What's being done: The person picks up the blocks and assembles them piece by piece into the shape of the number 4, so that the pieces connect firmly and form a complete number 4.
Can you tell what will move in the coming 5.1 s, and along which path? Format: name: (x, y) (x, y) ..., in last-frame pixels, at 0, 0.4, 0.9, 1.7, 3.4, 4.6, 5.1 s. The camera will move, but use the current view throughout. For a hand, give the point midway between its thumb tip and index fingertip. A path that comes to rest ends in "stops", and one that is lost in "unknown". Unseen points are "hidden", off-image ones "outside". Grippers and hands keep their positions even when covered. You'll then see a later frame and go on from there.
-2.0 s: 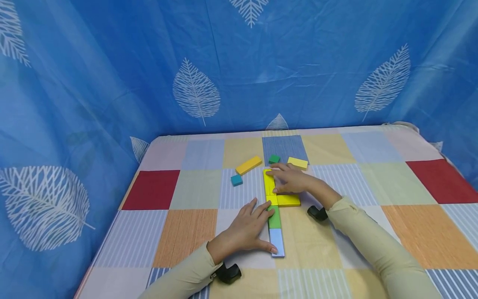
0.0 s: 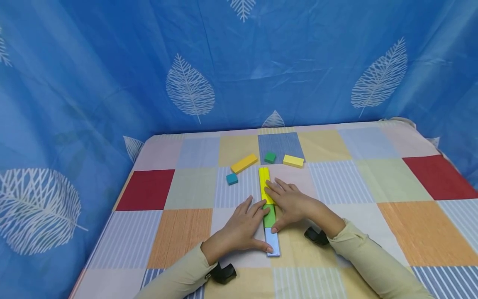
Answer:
pale yellow rectangular block: (294, 161) (294, 161) (294, 161) (294, 161) (251, 191) (251, 201) (251, 201)

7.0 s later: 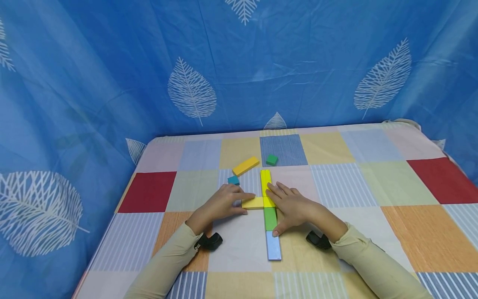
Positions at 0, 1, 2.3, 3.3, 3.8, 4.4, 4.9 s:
small teal square block: (234, 181) (234, 181) (234, 183) (232, 191) (233, 196) (235, 202) (235, 202)
left hand: (253, 206) (244, 189) (236, 187) (235, 192) (236, 196) (237, 202) (237, 202)

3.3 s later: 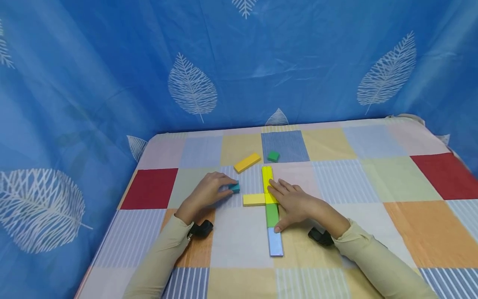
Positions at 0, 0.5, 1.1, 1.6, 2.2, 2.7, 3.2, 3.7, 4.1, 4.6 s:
small teal square block: (234, 189) (235, 193) (236, 199) stops
left hand: (236, 189) (237, 194) (238, 199) (239, 199) (239, 199) (239, 200) (239, 200) (240, 200) (239, 200) (234, 186)

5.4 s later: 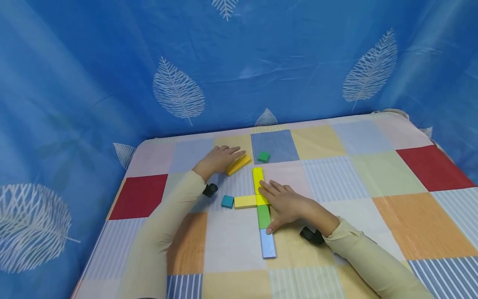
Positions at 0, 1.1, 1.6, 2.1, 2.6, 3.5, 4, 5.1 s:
long orange-yellow block: (239, 165) (237, 173) (236, 176) (235, 178) (234, 179) (234, 180) (235, 181) hidden
left hand: (237, 160) (239, 174) (238, 177) (237, 177) (235, 178) stops

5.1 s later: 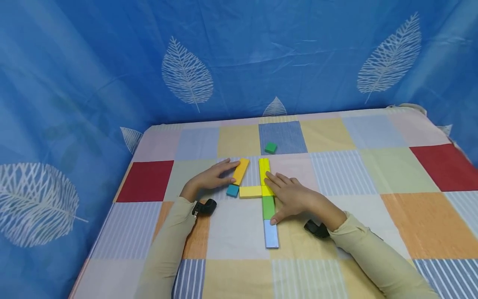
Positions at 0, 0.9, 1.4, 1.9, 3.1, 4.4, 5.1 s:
small green square block: (271, 148) (271, 148) (271, 148) (271, 148) (271, 148) (259, 146) (248, 153)

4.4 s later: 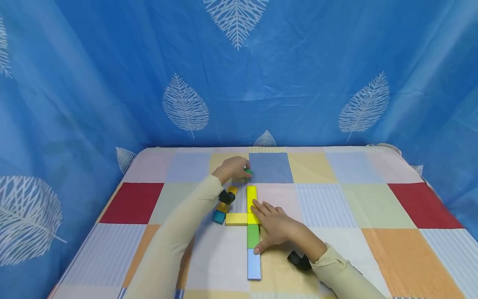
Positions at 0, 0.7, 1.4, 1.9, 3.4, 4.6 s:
small green square block: (249, 172) (238, 178) stops
left hand: (251, 174) (241, 181) (242, 183) (244, 181) (238, 190) (238, 189)

